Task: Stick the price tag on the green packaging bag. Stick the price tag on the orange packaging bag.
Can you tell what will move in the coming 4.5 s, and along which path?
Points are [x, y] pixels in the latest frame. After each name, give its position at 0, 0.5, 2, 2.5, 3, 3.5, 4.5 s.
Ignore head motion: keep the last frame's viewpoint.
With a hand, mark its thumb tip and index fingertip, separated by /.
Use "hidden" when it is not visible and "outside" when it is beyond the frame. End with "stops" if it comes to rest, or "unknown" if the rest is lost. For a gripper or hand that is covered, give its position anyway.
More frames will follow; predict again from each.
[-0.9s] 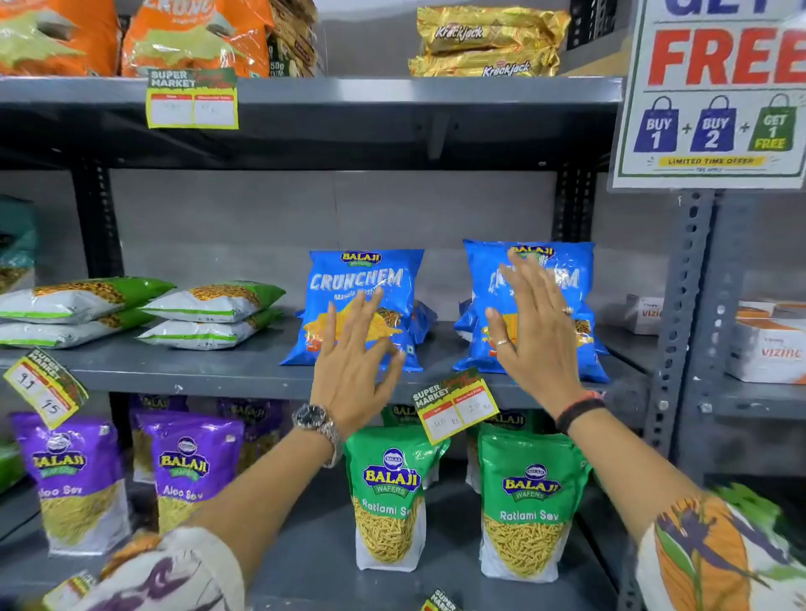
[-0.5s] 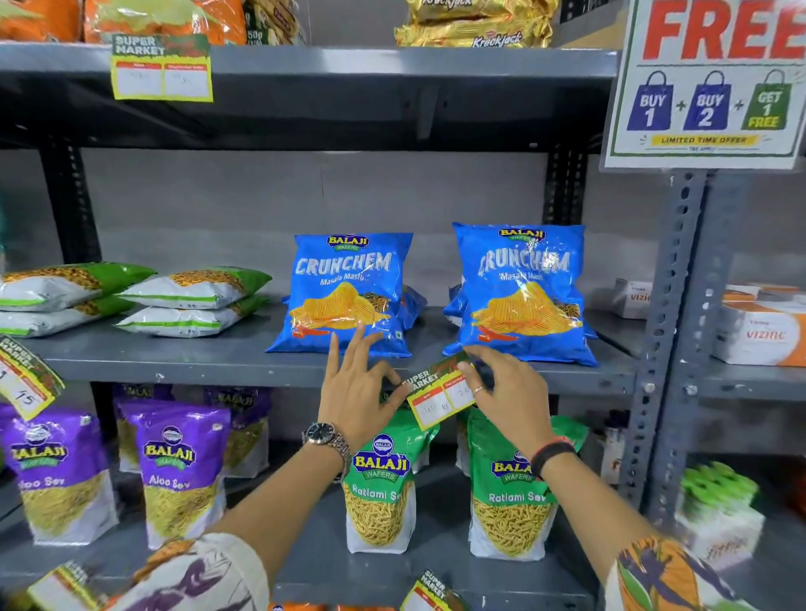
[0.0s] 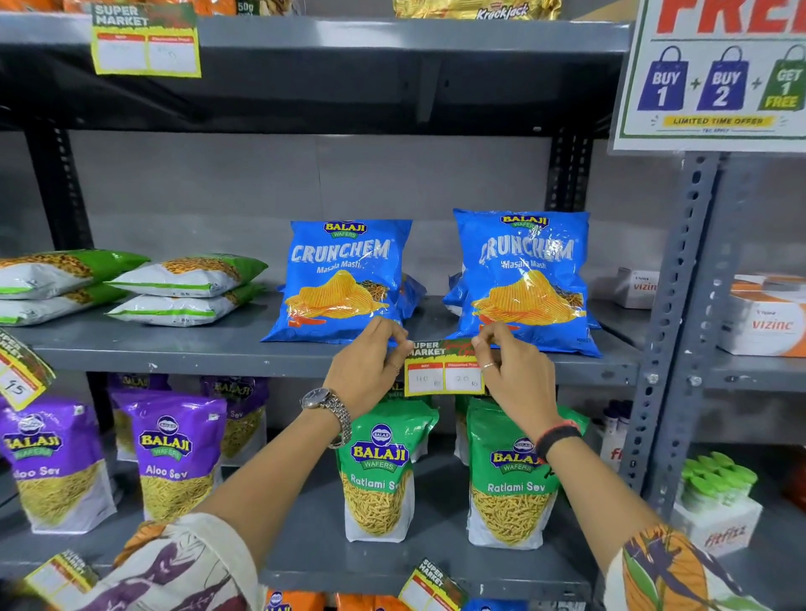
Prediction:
yellow price tag marked 40 and 20: [443, 368] [434, 398] stops
yellow supermarket price tag: [432, 588] [432, 588] [432, 588] [437, 587] outside [441, 600] outside
left hand: [409, 340]/[401, 345] [403, 370]/[395, 371] [416, 548]/[418, 536] [424, 562]/[421, 565] [415, 602]/[411, 601] [414, 582]/[409, 584] [236, 557]/[241, 548]
right hand: [479, 337]/[483, 344] [469, 374]/[473, 378] [486, 571]/[490, 568] [472, 595]/[474, 608] [473, 606]/outside [471, 586]/[475, 590] [360, 556]/[373, 535]

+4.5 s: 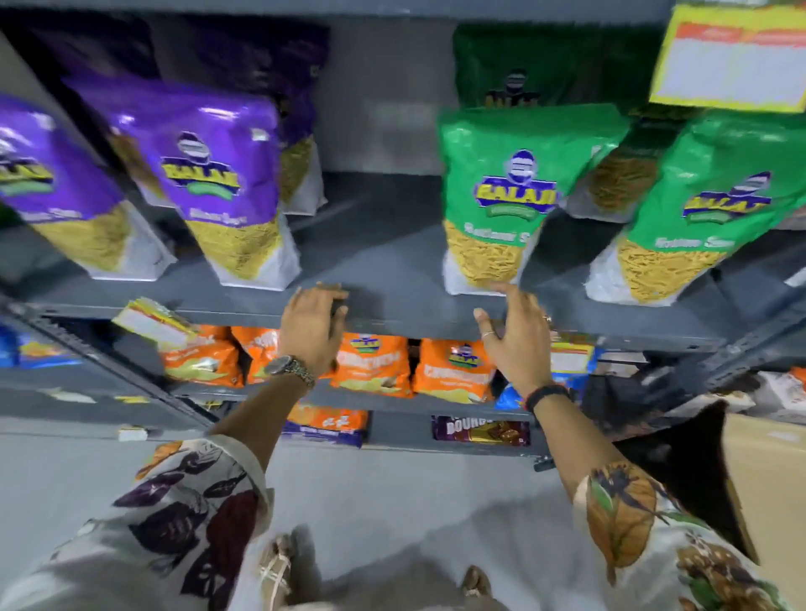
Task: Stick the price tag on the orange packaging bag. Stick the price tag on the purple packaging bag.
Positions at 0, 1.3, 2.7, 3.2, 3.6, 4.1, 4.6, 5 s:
yellow supermarket price tag: [156, 324] [144, 339] outside stops
yellow price tag marked 99 and 45: hidden [148, 71] [148, 71] [108, 71] [119, 65] [132, 120] [123, 88] [118, 93]
left hand: [336, 308]/[338, 299] [139, 325]/[138, 324] [44, 238]/[48, 233] outside outside outside outside outside
right hand: [481, 312]/[495, 292] [204, 328]/[204, 330] [158, 261]/[166, 251] outside outside outside outside outside

